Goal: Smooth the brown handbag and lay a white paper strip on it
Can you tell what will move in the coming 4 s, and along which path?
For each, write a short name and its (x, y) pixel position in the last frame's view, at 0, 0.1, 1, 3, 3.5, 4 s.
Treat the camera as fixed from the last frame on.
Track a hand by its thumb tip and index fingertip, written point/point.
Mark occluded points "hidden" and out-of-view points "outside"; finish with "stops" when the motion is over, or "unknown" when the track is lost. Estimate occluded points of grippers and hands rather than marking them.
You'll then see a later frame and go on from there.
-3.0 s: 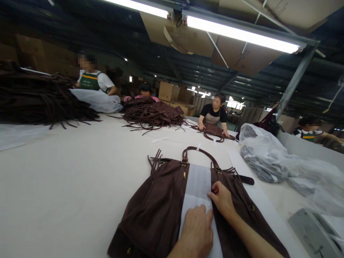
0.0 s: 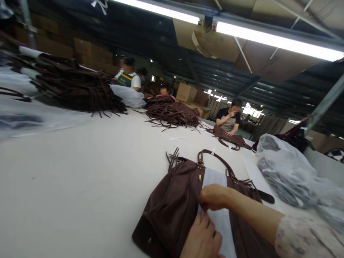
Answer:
piece of clear tape: (203, 209) (203, 208) (214, 201) stops
left hand: (224, 256)/(217, 238) (221, 243)/(216, 240) (216, 238)/(215, 236) (198, 227)/(202, 211) (170, 185)/(164, 186) (163, 198)/(157, 203)
right hand: (207, 206)/(204, 211) (206, 206)/(204, 209) (207, 173)/(201, 171) unknown

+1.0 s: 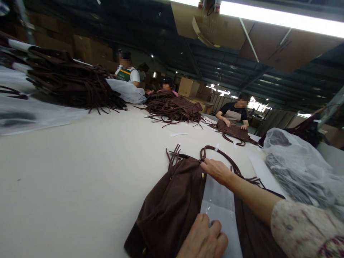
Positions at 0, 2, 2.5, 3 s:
white paper strip: (220, 214) (227, 220) stops
left hand: (222, 244)/(220, 241) (200, 235)/(205, 216) (167, 188)/(160, 188) (158, 202)/(152, 208)

